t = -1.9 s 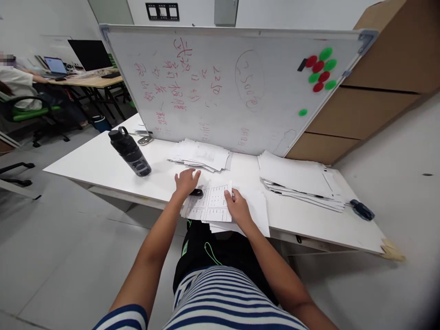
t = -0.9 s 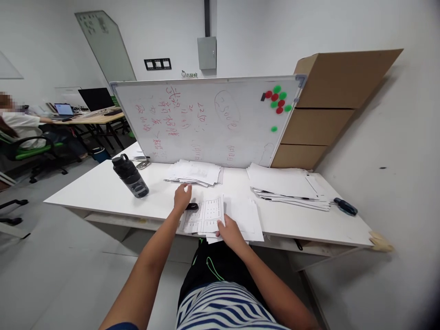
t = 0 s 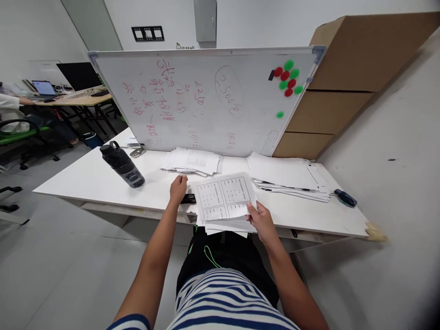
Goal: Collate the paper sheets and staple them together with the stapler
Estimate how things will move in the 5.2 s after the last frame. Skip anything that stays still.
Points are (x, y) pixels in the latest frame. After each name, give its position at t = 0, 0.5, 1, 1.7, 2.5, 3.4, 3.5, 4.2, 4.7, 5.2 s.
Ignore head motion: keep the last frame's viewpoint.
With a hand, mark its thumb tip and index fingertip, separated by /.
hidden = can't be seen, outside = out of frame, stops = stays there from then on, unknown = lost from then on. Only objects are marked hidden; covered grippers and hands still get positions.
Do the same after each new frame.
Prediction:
paper sheets with printed grids: (224, 197) (235, 196) (235, 206) stops
paper sheets with printed text: (195, 160) (195, 160) (195, 160) (195, 160) (206, 162) (217, 161) (219, 161) (248, 179) (241, 186) (235, 188)
left hand: (185, 176)/(188, 181) (185, 176)/(187, 180) (185, 176)/(187, 180) (210, 175)/(211, 166) (208, 164)/(205, 164) (216, 162)/(214, 163) (218, 161)/(215, 162) (230, 174)/(227, 179) (221, 190)/(217, 181) (218, 194)/(216, 188)
right hand: (249, 203)/(245, 205) (251, 206)/(248, 205) (270, 203)/(272, 203) (271, 203)/(271, 199) (272, 203)/(269, 199) (271, 202)/(271, 199) (271, 202)/(270, 199) (279, 189)/(267, 182) (271, 188)/(265, 182) (251, 194)/(250, 191)

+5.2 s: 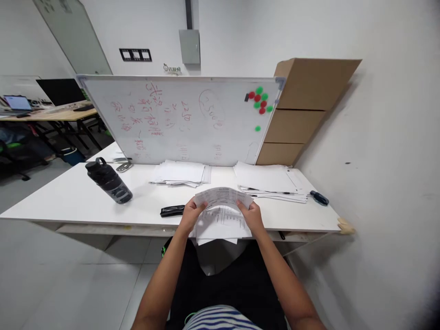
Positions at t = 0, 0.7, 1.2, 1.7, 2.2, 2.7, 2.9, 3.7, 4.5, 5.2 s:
paper sheets with printed text: (223, 197) (226, 199) (223, 201) (227, 212) (226, 213) (224, 215) (224, 215) (223, 221) (200, 220) (193, 223)
left hand: (207, 204)/(205, 198) (210, 203)/(210, 202) (207, 204)/(207, 202) (200, 208)/(206, 211) (202, 208)/(204, 209) (200, 210)/(200, 213) (200, 210)/(201, 212) (182, 216)/(180, 204) (175, 212)/(173, 207) (178, 213)/(178, 208)
right hand: (237, 201)/(236, 198) (239, 204)/(239, 200) (239, 208)/(239, 204) (248, 216)/(247, 212) (248, 217)/(246, 213) (245, 219)/(243, 215) (246, 219)/(244, 215) (244, 223)/(242, 219) (217, 220)/(216, 216) (208, 223)/(207, 219)

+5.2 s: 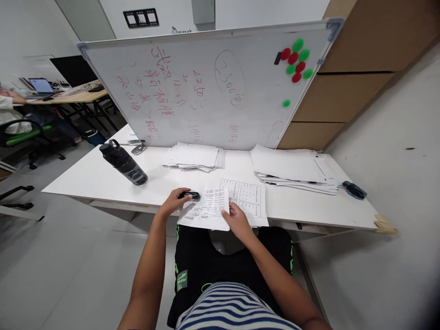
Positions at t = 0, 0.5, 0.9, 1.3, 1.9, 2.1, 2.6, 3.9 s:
paper sheets with printed text: (207, 208) (208, 205) (210, 205) (209, 208) (204, 204) (211, 201) (229, 191) (233, 203)
left hand: (191, 196)/(191, 191) (196, 176)/(191, 176) (197, 178)/(194, 176) (197, 179)/(195, 177) (184, 191)/(186, 194) stops
right hand: (222, 209)/(221, 205) (220, 218)/(224, 206) (216, 227)/(217, 222) (219, 221)/(217, 247) (219, 206)/(216, 212) (225, 198)/(222, 195) (253, 199)/(244, 209) (221, 175)/(225, 180)

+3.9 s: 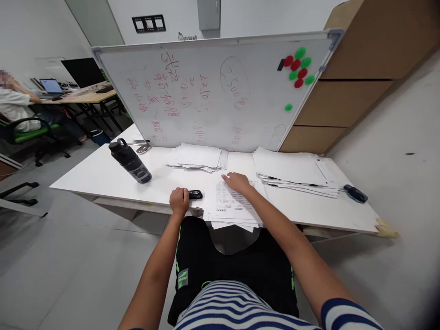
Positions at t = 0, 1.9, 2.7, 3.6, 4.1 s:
paper sheets with printed text: (235, 201) (251, 188) stops
blank white paper sheets: hidden (204, 153) (210, 154) (255, 215) (256, 217)
right hand: (223, 174)/(227, 179) (278, 192)/(277, 188) (278, 191)/(277, 187) (279, 226)/(268, 220) (281, 225)/(272, 218)

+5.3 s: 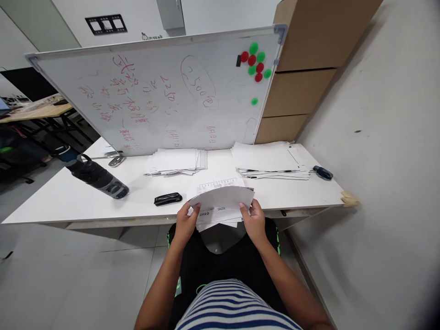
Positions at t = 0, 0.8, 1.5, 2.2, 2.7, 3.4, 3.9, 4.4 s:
black stapler: (168, 199) (168, 199) (170, 209) (171, 209) (170, 209) (172, 209) (174, 211) (176, 212)
blank white paper sheets: (221, 196) (232, 207) (202, 216) (203, 218) (204, 216) (194, 225) (193, 229) (197, 227)
left hand: (198, 205)/(199, 202) (171, 201)/(160, 187) (172, 211)/(168, 204) (172, 212)/(169, 205) (173, 212)/(169, 205) (175, 213)/(171, 205) (175, 211)/(173, 203) (182, 190)/(180, 190)
right hand: (242, 204)/(243, 200) (253, 213)/(252, 214) (225, 216)/(221, 213) (227, 217)/(222, 210) (228, 217)/(226, 212) (216, 222)/(213, 217) (215, 227)/(212, 220) (219, 227)/(221, 218)

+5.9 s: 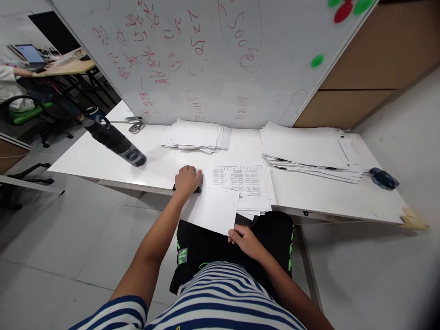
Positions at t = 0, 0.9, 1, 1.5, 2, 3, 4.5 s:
black stapler: (188, 189) (188, 188) (188, 188) (189, 188) (183, 178) (182, 174) (185, 167)
blank white paper sheets: (211, 208) (211, 208) (212, 208) (207, 206) (219, 194) (236, 181) (236, 181)
left hand: (200, 171)/(197, 171) (200, 171)/(197, 170) (201, 171)/(197, 170) (187, 166)/(191, 166) (177, 172)/(179, 178) (173, 170)/(176, 177) (207, 145)/(202, 140)
right hand: (228, 229)/(228, 241) (225, 222)/(227, 240) (225, 220)/(226, 237) (220, 214)/(221, 228) (236, 203)/(230, 199) (287, 186)/(292, 186) (292, 175)/(290, 172)

